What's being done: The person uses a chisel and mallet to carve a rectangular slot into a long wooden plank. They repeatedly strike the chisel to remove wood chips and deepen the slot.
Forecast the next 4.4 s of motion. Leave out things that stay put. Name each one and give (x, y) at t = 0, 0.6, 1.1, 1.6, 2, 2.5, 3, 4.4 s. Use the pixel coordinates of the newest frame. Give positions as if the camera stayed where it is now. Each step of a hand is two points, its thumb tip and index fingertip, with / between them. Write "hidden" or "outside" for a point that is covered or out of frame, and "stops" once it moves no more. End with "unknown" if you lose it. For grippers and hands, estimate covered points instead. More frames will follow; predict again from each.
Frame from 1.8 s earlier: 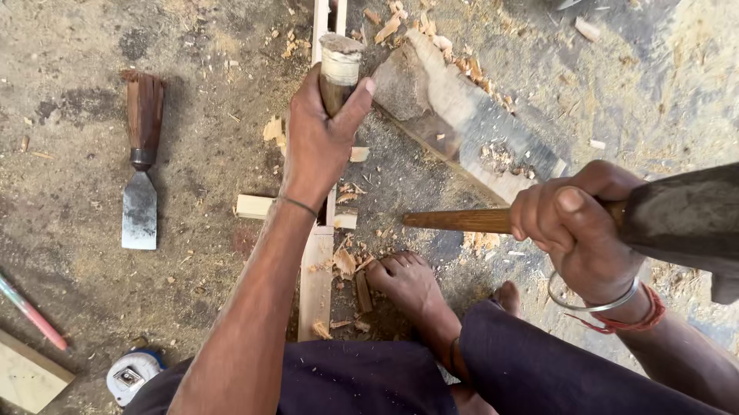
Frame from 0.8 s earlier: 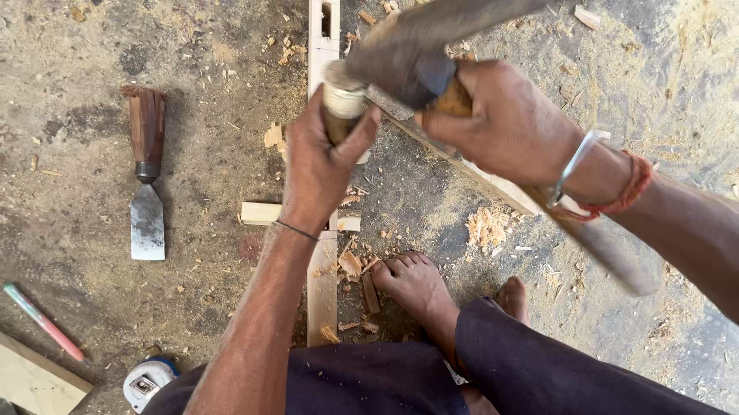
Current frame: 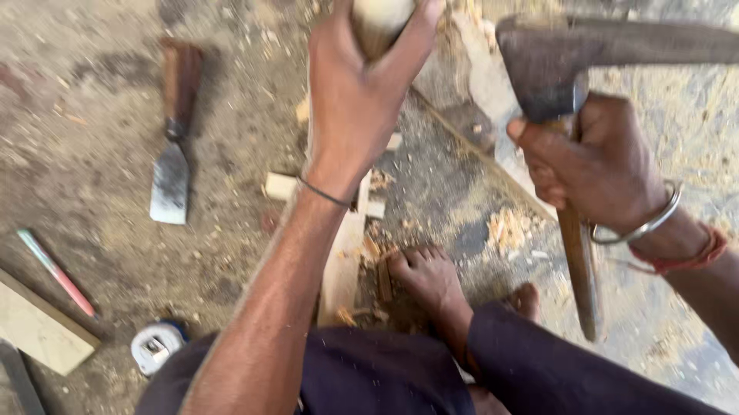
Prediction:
narrow chisel with pale-wrapped handle: (376, 32) (383, 96) (360, 67) (383, 71) (387, 79) (371, 106) (348, 55) (401, 307)
iron adze hammer with wooden handle: (560, 121) (516, 60) (507, 88) (491, 55) (497, 72) (586, 116) (549, 108) (526, 314)
left hand: (424, 27)/(409, 36) (421, 91)/(405, 69) (411, 61)/(395, 87) (420, 72)/(401, 70) (437, 63)/(420, 68) (420, 100)/(401, 87) (395, 29)/(386, 63) (429, 313)/(424, 296)
right hand: (519, 125)/(547, 166) (466, 73)/(505, 106) (479, 106)/(499, 126) (463, 63)/(489, 99) (460, 88)/(485, 110) (532, 118)/(561, 169) (446, 191)/(454, 180) (462, 287)/(451, 263)

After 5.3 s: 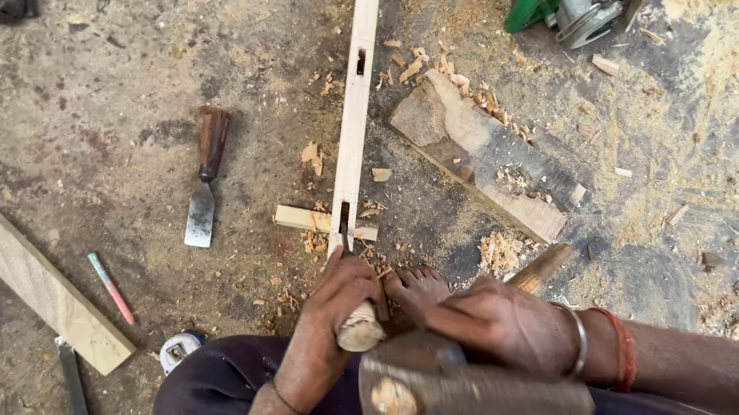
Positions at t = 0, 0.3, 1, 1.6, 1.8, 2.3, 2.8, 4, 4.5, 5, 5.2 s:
narrow chisel with pale-wrapped handle: (356, 302) (357, 301) (324, 290) (326, 294) (332, 295) (319, 288) (331, 208) (349, 203) (337, 99) (349, 123) (333, 115)
iron adze hammer with wooden handle: (456, 346) (440, 354) (437, 351) (407, 336) (413, 328) (430, 343) (567, 225) (500, 198) (534, 207) (559, 205) (561, 205)
left hand: (384, 329)/(378, 297) (372, 326)/(375, 301) (351, 306)/(340, 294) (353, 325)/(339, 302) (347, 312)/(354, 299) (345, 291)/(342, 277) (367, 217)/(360, 188) (398, 175)/(385, 153) (348, 115)/(346, 102) (362, 119)/(348, 100) (357, 101)/(345, 86)
right hand: (452, 359)/(430, 323) (438, 356)/(435, 337) (439, 361)/(427, 338) (410, 348)/(381, 299) (426, 335)/(388, 295) (431, 333)/(419, 313) (410, 283)/(403, 276) (441, 221)/(454, 218) (488, 208)/(506, 217) (514, 196)/(522, 218) (521, 198)/(523, 212)

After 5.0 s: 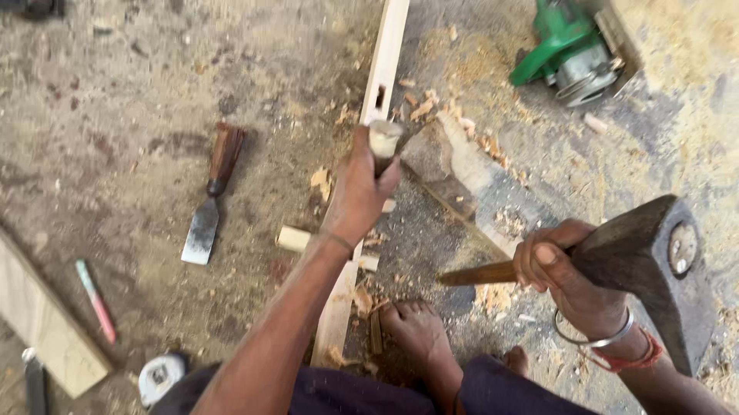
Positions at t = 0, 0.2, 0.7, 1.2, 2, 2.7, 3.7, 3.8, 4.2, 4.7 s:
narrow chisel with pale-wrapped handle: (380, 159) (371, 153) (278, 165) (260, 199) (260, 199) (260, 199) (261, 174) (258, 158) (312, 208) (350, 212)
iron adze hammer with wooden handle: (589, 259) (591, 259) (592, 258) (623, 266) (603, 313) (615, 307) (596, 258) (602, 257) (608, 272) (602, 279)
long pale wooden plank with slots: (360, 202) (360, 202) (360, 202) (360, 202) (362, 179) (361, 167) (345, 206) stops
left hand: (392, 157)/(379, 137) (395, 142)/(383, 126) (274, 143)/(258, 152) (90, 377)/(59, 368) outside outside (264, 142)/(250, 119) (261, 136)/(244, 107) (348, 210)/(314, 154) (396, 226)/(366, 177)
right hand: (546, 247)/(551, 267) (553, 249)/(552, 263) (544, 244)/(546, 262) (574, 247)/(579, 259) (553, 296)/(555, 299) (570, 279)/(573, 286) (561, 237)/(563, 276) (574, 234)/(574, 268) (574, 244)/(579, 271) (573, 247)/(576, 275)

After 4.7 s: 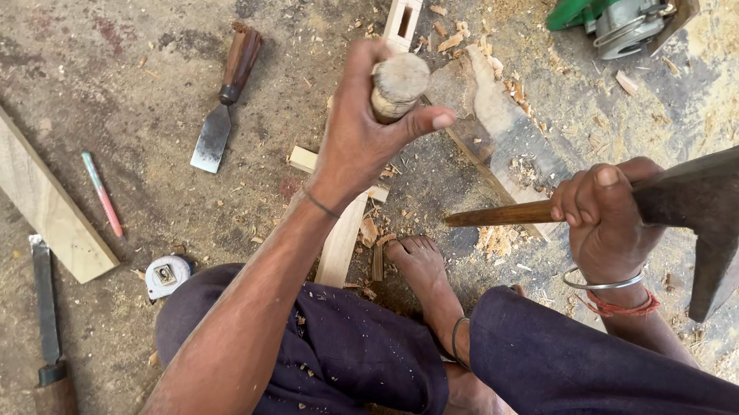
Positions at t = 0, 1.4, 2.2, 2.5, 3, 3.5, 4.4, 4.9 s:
narrow chisel with pale-wrapped handle: (390, 104) (415, 110) (445, 124) (431, 120) (438, 139) (412, 127) (384, 113) (383, 112)
iron adze hammer with wooden handle: (635, 204) (626, 201) (619, 206) (615, 179) (619, 232) (581, 206) (589, 211) (592, 209)
left hand: (442, 117)/(408, 73) (457, 122)/(446, 101) (477, 155)/(476, 111) (462, 157)/(469, 115) (456, 174)/(465, 127) (457, 162)/(456, 112) (438, 122)/(429, 114) (437, 120)/(427, 112)
right hand: (611, 170)/(606, 201) (607, 165)/(609, 190) (575, 185)/(576, 211) (584, 174)/(588, 197) (509, 209)/(524, 217) (523, 196)/(546, 234) (539, 195)/(540, 216) (538, 198)/(541, 220)

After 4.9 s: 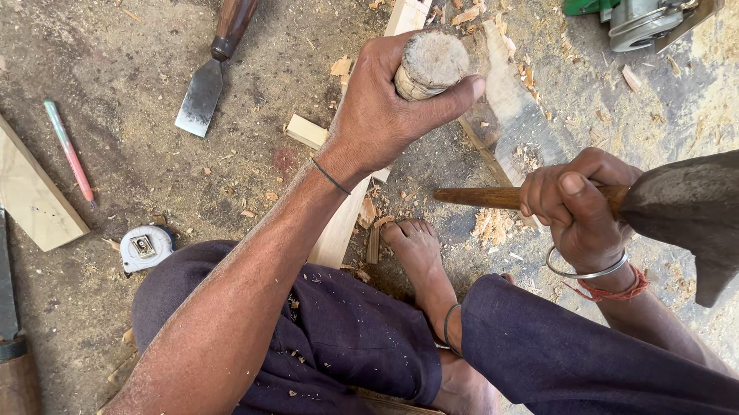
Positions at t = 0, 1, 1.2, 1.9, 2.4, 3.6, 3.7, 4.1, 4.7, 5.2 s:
narrow chisel with pale-wrapped handle: (418, 81) (411, 101) (476, 140) (407, 70) (411, 79) (436, 120) (438, 119) (373, 71) (398, 84) (435, 120)
iron adze hammer with wooden handle: (621, 202) (650, 125) (631, 191) (620, 215) (615, 216) outside (731, 189) (622, 191) (611, 215) (669, 191)
left hand: (478, 94)/(464, 85) (461, 117)/(453, 98) (506, 148)/(490, 103) (474, 69)/(440, 52) (478, 80)/(446, 78) (486, 144)/(468, 111) (488, 144)/(470, 121) (433, 76)/(407, 75) (456, 91)/(439, 95) (475, 145)/(465, 112)
right hand: (566, 187)/(564, 210) (573, 168)/(569, 192) (557, 177)/(550, 202) (564, 184)/(557, 213) (563, 186)/(553, 213) (608, 125)/(612, 150) (735, 104)/(720, 132) (563, 172)/(565, 190) (568, 198)/(556, 211) (410, 219)/(410, 220)

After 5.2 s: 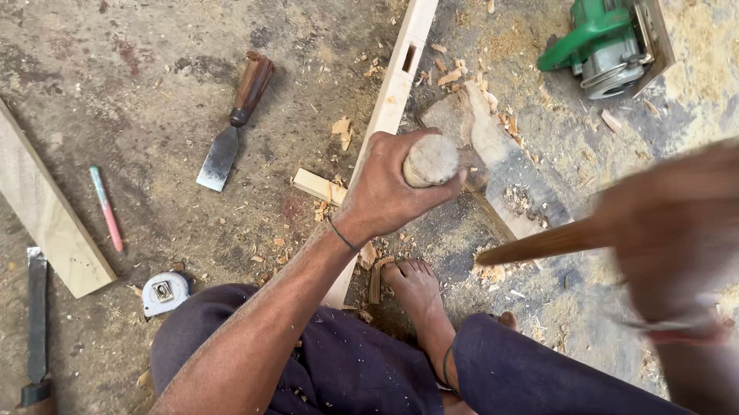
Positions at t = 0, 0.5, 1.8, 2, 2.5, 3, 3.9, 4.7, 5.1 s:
narrow chisel with pale-wrapped handle: (421, 168) (417, 182) (379, 139) (383, 142) (453, 188) (436, 160) (414, 176) (415, 245) (373, 133)
iron adze hammer with wooden handle: (647, 221) (691, 183) (605, 256) (604, 255) (604, 255) (597, 252) (701, 172) (588, 252) (602, 255)
left hand: (458, 188)/(447, 161) (445, 198)/(443, 169) (427, 142)/(412, 145) (436, 143)/(419, 152) (490, 211)/(489, 176) (476, 190)/(461, 163) (448, 204)/(438, 166) (481, 270)/(474, 241) (441, 138)/(425, 147)
right hand: (411, 257)/(411, 257) (606, 199)/(599, 220) (561, 226)/(554, 248) (561, 227)/(551, 246) (563, 228)/(554, 246) (544, 236)/(543, 251) (392, 275)/(387, 271) (538, 229)/(534, 251) (557, 226)/(550, 249)

